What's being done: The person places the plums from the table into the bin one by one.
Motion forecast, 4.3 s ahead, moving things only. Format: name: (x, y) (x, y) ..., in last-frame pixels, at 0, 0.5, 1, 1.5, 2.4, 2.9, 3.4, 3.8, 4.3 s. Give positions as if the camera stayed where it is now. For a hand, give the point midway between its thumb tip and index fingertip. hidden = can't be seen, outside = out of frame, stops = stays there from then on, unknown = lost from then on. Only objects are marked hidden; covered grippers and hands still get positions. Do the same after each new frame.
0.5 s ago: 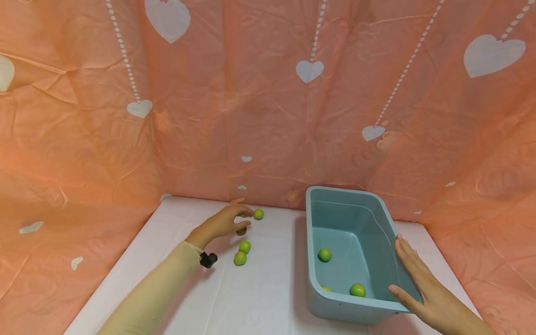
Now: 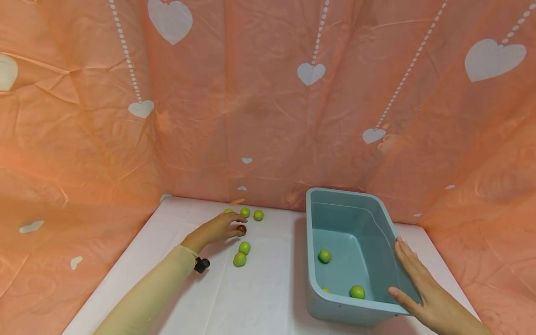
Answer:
dark red plum: (241, 230) (240, 230) (240, 230) (240, 230) (246, 225) (255, 220) (266, 216) (274, 213) (289, 210)
left hand: (242, 229) (240, 231) (239, 231) (239, 231) (245, 227) (254, 223) (263, 218) (272, 215) (287, 213)

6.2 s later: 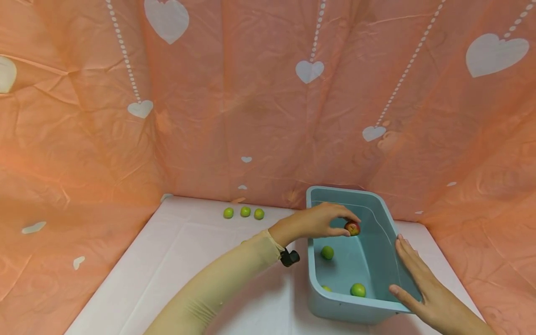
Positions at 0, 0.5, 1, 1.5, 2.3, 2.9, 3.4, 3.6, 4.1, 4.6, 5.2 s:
dark red plum: (353, 228) (358, 238) (364, 242) (360, 248) (354, 262) (347, 285) stops
left hand: (351, 231) (359, 240) (364, 245) (360, 252) (353, 264) (355, 264) (361, 249) (350, 239) (306, 219) (273, 228) (250, 238)

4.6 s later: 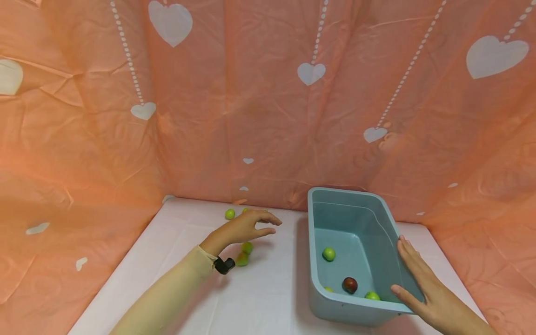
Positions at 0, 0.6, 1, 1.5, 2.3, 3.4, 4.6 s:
green plum: (247, 248) (247, 248) (247, 248) (248, 248) (247, 247) (252, 237) (279, 223)
left hand: (275, 229) (252, 240) (246, 243) (245, 247) (245, 247) (249, 238) (276, 223)

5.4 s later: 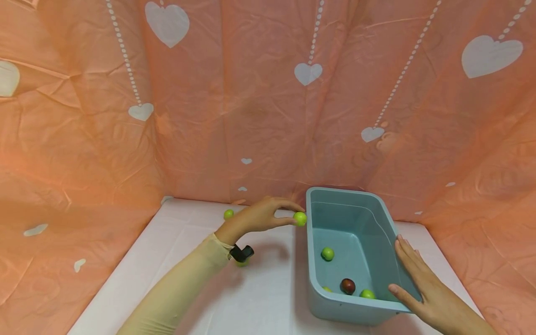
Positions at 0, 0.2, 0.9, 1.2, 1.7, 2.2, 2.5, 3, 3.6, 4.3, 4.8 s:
green plum: (300, 219) (306, 221) (327, 226) (336, 231) (344, 238) (354, 240) (360, 244) (362, 249) (351, 257) (345, 260) (318, 279)
left hand: (298, 220) (303, 221) (326, 229) (334, 234) (343, 240) (356, 245) (360, 249) (362, 254) (354, 261) (350, 265) (357, 262)

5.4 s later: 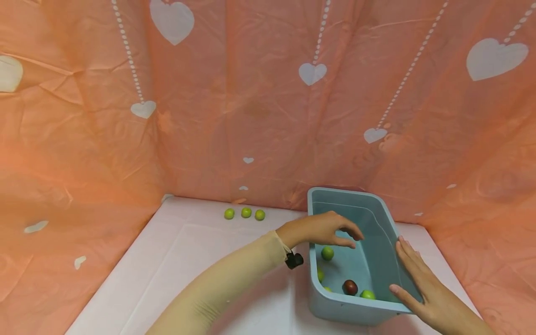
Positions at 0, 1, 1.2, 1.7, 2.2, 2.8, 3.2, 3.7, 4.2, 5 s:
green plum: hidden (243, 260) (243, 260) (243, 260) (243, 260) (242, 259) (242, 259) (243, 257) (251, 250) (266, 236)
left hand: (355, 247) (293, 225) (282, 228) (260, 239) (246, 249) (241, 257) (241, 259) (241, 258) (248, 250) (263, 236)

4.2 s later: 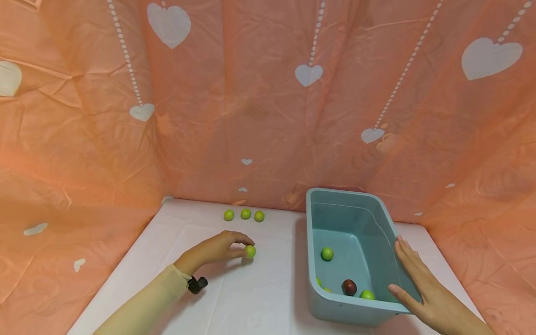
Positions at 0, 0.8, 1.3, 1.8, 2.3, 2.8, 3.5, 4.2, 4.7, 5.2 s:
green plum: (250, 251) (265, 237) (275, 228) (290, 220) (307, 215) (324, 216) (341, 220) (350, 224) (356, 230) (353, 237)
left hand: (247, 251) (262, 237) (273, 229) (288, 222) (304, 216) (322, 217) (338, 222) (348, 227) (355, 231) (352, 239)

